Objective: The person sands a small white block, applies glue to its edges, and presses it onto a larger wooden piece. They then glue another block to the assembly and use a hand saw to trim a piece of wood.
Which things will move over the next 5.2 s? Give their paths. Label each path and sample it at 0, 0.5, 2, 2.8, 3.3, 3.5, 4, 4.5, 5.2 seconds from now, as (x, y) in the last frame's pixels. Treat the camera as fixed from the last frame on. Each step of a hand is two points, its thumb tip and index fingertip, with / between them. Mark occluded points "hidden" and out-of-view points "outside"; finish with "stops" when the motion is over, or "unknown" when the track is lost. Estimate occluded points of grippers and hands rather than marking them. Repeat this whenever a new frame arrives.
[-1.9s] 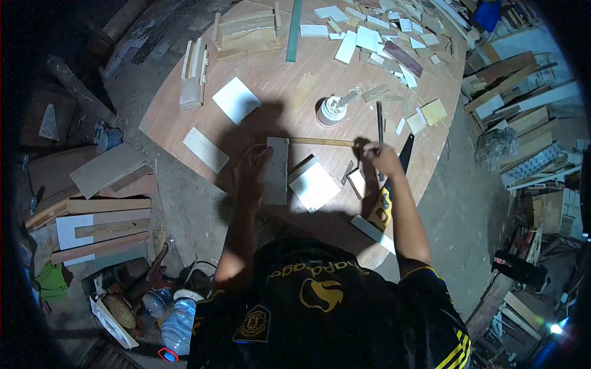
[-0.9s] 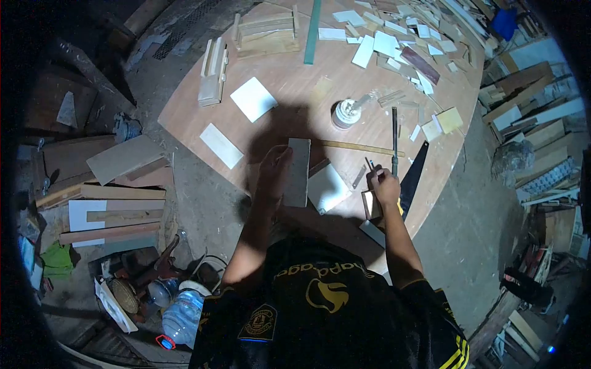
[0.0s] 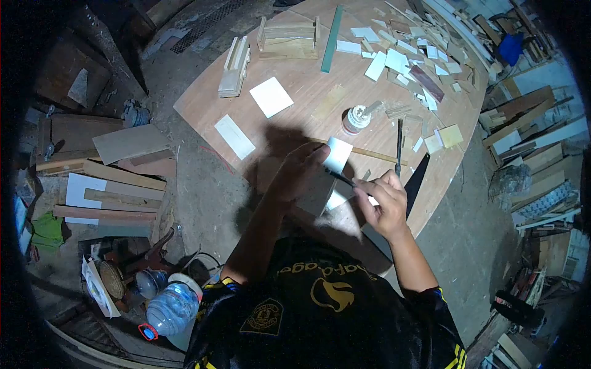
small white wooden block: (325, 175) (320, 174) (286, 177) (219, 203) (213, 186) (219, 184) (260, 173) stops
dark pencil with blue end: (347, 182) (352, 197) (355, 183) (279, 192) (276, 190) (277, 191) (274, 192) (272, 197) (264, 201)
left hand: (325, 149)/(330, 149) (322, 146)/(323, 145) (280, 155)/(285, 153) (203, 193)/(212, 192) (204, 172)/(211, 173) (215, 168)/(220, 169) (263, 158)/(270, 162) stops
right hand: (358, 192)/(358, 184) (362, 204)/(364, 196) (358, 183)/(348, 185) (278, 201)/(277, 201) (274, 196)/(278, 196) (274, 196)/(278, 196) (270, 195)/(273, 197) (267, 201)/(272, 201) (260, 206)/(264, 205)

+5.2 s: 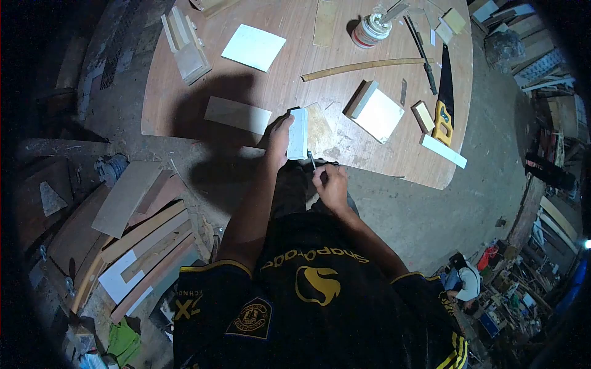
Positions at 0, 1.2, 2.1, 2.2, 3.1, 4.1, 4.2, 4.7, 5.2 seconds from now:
small white wooden block: (297, 135) (326, 134) (408, 132) (410, 132) (402, 136) stops
dark pencil with blue end: (313, 163) (420, 101) hidden hidden (408, 93) stops
left hand: (291, 117)/(299, 117) (325, 110)/(319, 109) (416, 122)/(403, 119) (421, 125)/(407, 120) (393, 164)/(382, 155) (396, 160)/(386, 156) (397, 160)/(386, 157) (398, 166)/(389, 165) (397, 160)/(388, 160)
right hand: (316, 173)/(319, 170) (419, 110)/(417, 111) (420, 117)/(409, 104) (422, 121)/(412, 111) (422, 130)/(419, 123) (413, 124)/(410, 121) stops

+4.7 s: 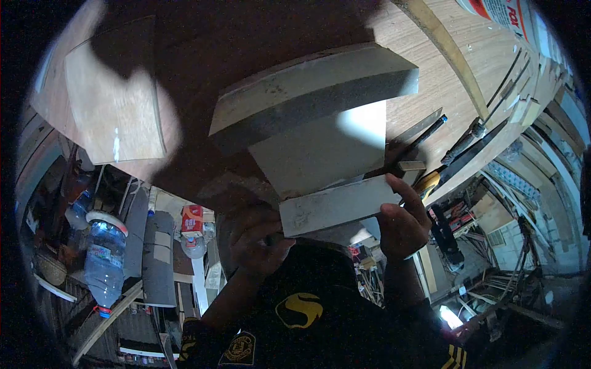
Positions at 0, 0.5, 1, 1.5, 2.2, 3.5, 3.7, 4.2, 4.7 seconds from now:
left hand: (293, 235)/(277, 224) (296, 233)/(280, 222) (301, 231)/(283, 218) (298, 236)/(279, 221) (283, 215)/(277, 206) (268, 214)/(264, 210) (268, 215)/(264, 212) (275, 211)/(272, 206) (277, 213)/(272, 206)
right hand: (373, 211)/(380, 202) (376, 198)/(388, 192) (375, 197)/(389, 191) (371, 200)/(397, 184) (385, 183)/(398, 163) (381, 184)/(389, 165) (382, 186)/(388, 168) (383, 181)/(391, 166) (381, 181)/(390, 166)

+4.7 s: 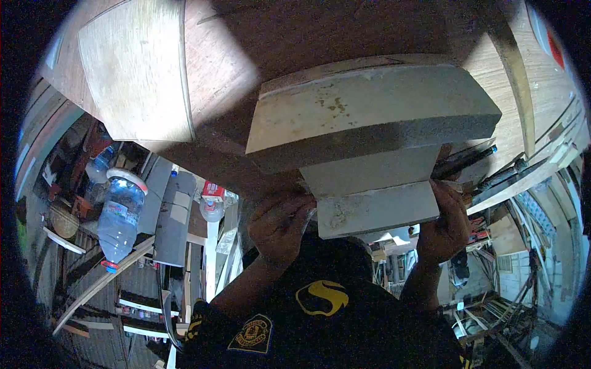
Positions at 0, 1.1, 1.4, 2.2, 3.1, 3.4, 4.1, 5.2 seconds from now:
small white wooden block: (377, 210) (393, 207) (393, 207) (404, 196) (404, 186) (408, 189) (406, 185) (362, 158)
left hand: (307, 206)/(303, 199) (272, 199)/(268, 188) (355, 255)/(368, 251) (397, 210)/(411, 190) (399, 201)/(405, 175) (402, 203)/(407, 179) (401, 201)/(405, 180) (344, 205)/(351, 177)
right hand: (419, 197)/(431, 183) (436, 208)/(466, 192) (404, 217)/(417, 206) (384, 211)/(415, 199) (387, 212)/(416, 196) (392, 215)/(419, 197) (392, 211)/(418, 194) (317, 218)/(343, 201)

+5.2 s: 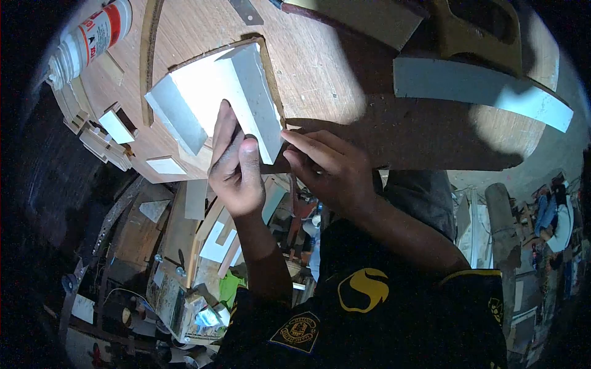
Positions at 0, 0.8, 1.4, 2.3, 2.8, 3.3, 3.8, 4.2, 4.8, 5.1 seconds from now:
left hand: (252, 138)/(248, 119) (241, 121)/(231, 106) (228, 93)/(227, 85) (206, 177)/(207, 159) (280, 193)/(258, 175) (316, 195)/(284, 175) (291, 196)/(290, 189) (289, 203)/(273, 196) (289, 144)/(251, 144) (285, 141)/(250, 141)
right hand: (291, 158)/(286, 130) (294, 125)/(286, 94) (280, 109)/(269, 67) (351, 177)/(311, 141) (320, 218)/(315, 174) (327, 195)/(317, 161) (340, 214)/(339, 185) (373, 201)/(373, 173) (455, 175)/(458, 156) (464, 162)/(466, 150)

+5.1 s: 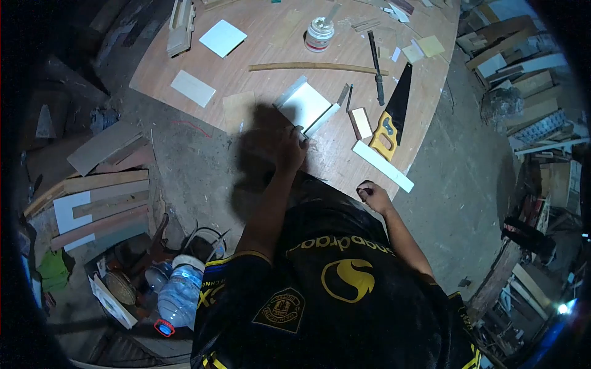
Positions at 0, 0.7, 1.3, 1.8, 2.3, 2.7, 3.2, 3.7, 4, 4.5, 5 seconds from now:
small white wooden block: (322, 120) (322, 120) (322, 120) (322, 120) (322, 120) (314, 124) (300, 122) (296, 114) stops
white square board with raised side: (303, 104) (303, 104) (303, 104) (303, 104) (303, 104) (297, 105) (290, 99) (288, 95) stops
left hand: (308, 140)/(301, 128) (306, 141)/(301, 128) (296, 150)/(290, 139) (284, 147)/(284, 143) (282, 129)/(279, 127) (283, 121)/(283, 118) (271, 110)/(273, 109) (257, 101)/(260, 106) (255, 123)/(256, 129) (236, 115)/(239, 120) (243, 110)/(245, 116)
right hand: (361, 191)/(361, 190) (361, 192)/(361, 192) (357, 188)/(356, 184) (366, 149)/(358, 140) (335, 94)/(330, 93) (323, 98)/(318, 100) (320, 103)/(311, 102) (335, 102)/(330, 95) (362, 146)/(364, 132) (377, 167)/(383, 148) (372, 169)/(384, 157)

